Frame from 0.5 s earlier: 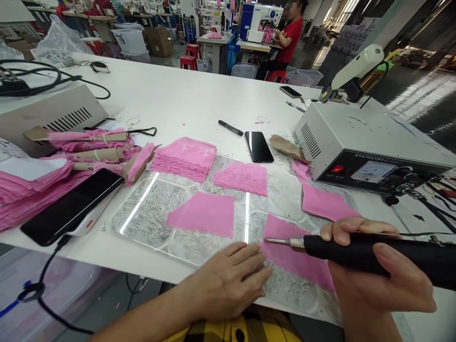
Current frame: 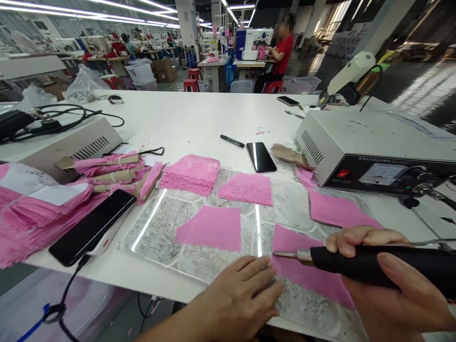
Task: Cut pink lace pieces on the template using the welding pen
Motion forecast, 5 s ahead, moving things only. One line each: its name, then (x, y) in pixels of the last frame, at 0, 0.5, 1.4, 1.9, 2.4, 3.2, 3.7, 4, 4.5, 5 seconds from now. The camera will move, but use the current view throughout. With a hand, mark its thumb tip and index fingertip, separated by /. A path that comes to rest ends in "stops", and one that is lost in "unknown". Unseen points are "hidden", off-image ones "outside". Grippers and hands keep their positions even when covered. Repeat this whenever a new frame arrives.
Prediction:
black welding pen: (374, 264) (431, 271) (447, 258) outside outside outside outside outside outside outside
left hand: (279, 311)/(285, 286) (279, 307)/(286, 283) (278, 305)/(286, 281) (277, 299)/(286, 280) (280, 299)/(289, 281) (277, 294)/(288, 278) (273, 289)/(288, 277) stops
right hand: (377, 254)/(373, 251) (450, 268)/(444, 257) (408, 239)/(401, 231) (427, 242)/(421, 234) (446, 252)/(438, 247) outside outside outside outside outside

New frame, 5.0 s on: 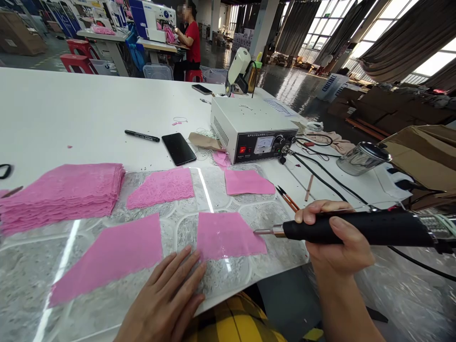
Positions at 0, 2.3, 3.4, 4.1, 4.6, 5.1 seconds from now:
black welding pen: (356, 228) (293, 272) (293, 272) (293, 272) (293, 272) hidden
layered pink lace piece: (227, 237) (126, 254) (135, 247) (136, 246) (135, 246) (134, 250)
layered pink lace piece: (115, 255) (115, 255) hidden hidden hidden (118, 275)
left hand: (195, 289)/(207, 265) (56, 287)/(67, 286) (54, 301)/(67, 295) (60, 298)/(72, 292) (62, 298)/(72, 293) (69, 302)/(77, 296)
right hand: (334, 221)/(328, 214) (211, 284)/(210, 274) (147, 217)/(154, 207) (148, 218)/(154, 208) (150, 215)/(158, 210) (158, 258)/(161, 263)

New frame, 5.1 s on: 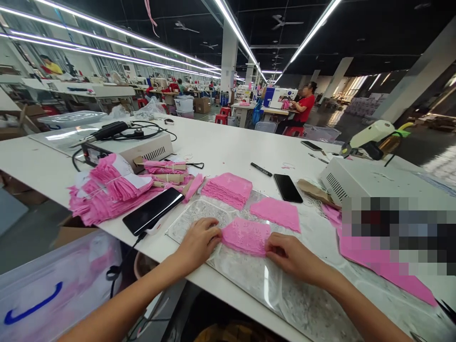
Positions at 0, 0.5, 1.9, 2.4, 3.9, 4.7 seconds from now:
pink patterned lace piece: hidden hidden (269, 207) (268, 211) (244, 242) (244, 242)
pink patterned lace piece: hidden hidden hidden hidden (265, 208) (280, 212)
left hand: (217, 238)/(220, 239) (223, 236)/(224, 239) (262, 207)/(261, 201) (244, 211)/(243, 218) (259, 213)/(258, 207) (266, 216)/(263, 208)
right hand: (270, 253)/(271, 259) (269, 245)/(279, 253) (280, 215)/(280, 220) (289, 225)/(277, 220) (262, 212)/(261, 212) (280, 201)/(281, 204)

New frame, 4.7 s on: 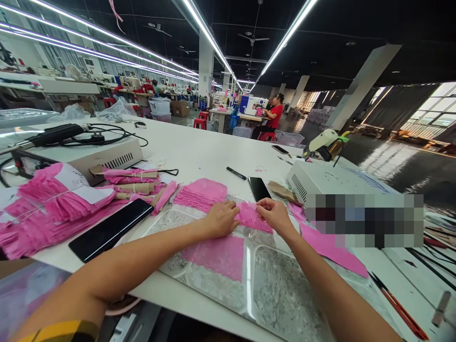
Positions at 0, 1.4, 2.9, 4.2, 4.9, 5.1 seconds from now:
pink patterned lace piece: (253, 217) (302, 282) (311, 294) hidden hidden hidden
plain pink mesh piece: hidden (337, 245) (310, 265) (297, 265) stops
left hand: (240, 222)/(238, 214) (286, 254)/(283, 258) (287, 260)/(285, 265) (351, 317)/(345, 316) (341, 303)/(340, 320) (337, 301)/(335, 313)
right hand: (253, 205)/(254, 208) (324, 287)/(324, 295) (344, 285)/(337, 285) (361, 305)/(348, 291) (360, 303)/(340, 278) (358, 308)/(340, 279)

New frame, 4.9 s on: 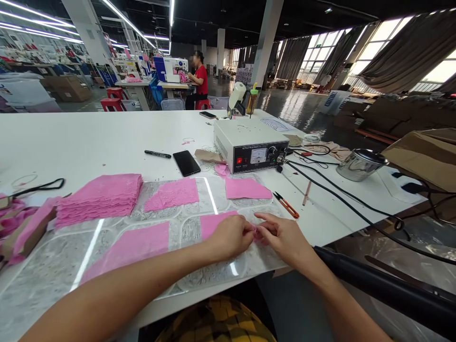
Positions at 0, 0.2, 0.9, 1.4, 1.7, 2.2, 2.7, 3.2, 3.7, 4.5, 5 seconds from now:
plain pink mesh piece: (215, 224) (214, 224) (213, 223) (212, 223) (213, 222) (212, 223) (242, 234) (245, 234) (190, 239) (162, 244) (142, 256)
plain pink mesh piece: hidden hidden hidden hidden hidden hidden (253, 236) (253, 238) (235, 232) (218, 249) (218, 249)
left hand: (250, 234)/(250, 247) (248, 234)/(245, 245) (248, 235)/(241, 242) (250, 236)/(245, 246) (248, 233)/(243, 245) (245, 231)/(244, 242) (244, 229)/(248, 238) (243, 228)/(248, 236) (160, 216)/(158, 222) (118, 236)/(115, 244) (77, 281)/(85, 285)
right hand: (260, 227)/(249, 215) (258, 231)/(248, 216) (258, 231)/(248, 214) (258, 230)/(248, 213) (257, 230)/(248, 213) (255, 229)/(251, 218) (258, 234)/(250, 225) (269, 238)/(256, 238) (268, 241)/(257, 238) (188, 225)/(187, 231) (167, 230)/(164, 232)

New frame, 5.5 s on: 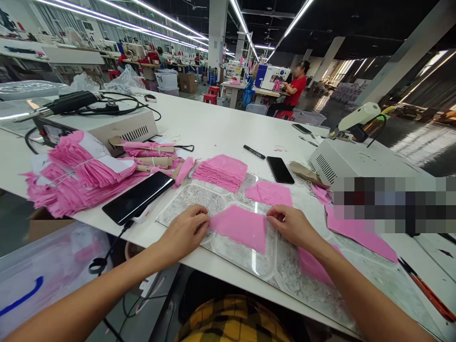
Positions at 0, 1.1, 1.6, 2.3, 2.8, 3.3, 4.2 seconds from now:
plain pink mesh piece: (240, 226) (240, 224) (228, 211) stops
plain pink mesh piece: (317, 265) (317, 265) (325, 258) (338, 259) (356, 266) stops
left hand: (206, 221)/(211, 227) (210, 229)/(220, 222) (286, 247)/(294, 253) (318, 258)/(330, 262) (331, 268)/(347, 266) stops
right hand: (270, 216)/(268, 221) (273, 241)/(258, 244) (388, 299)/(375, 285) (408, 316)/(395, 294) outside outside outside

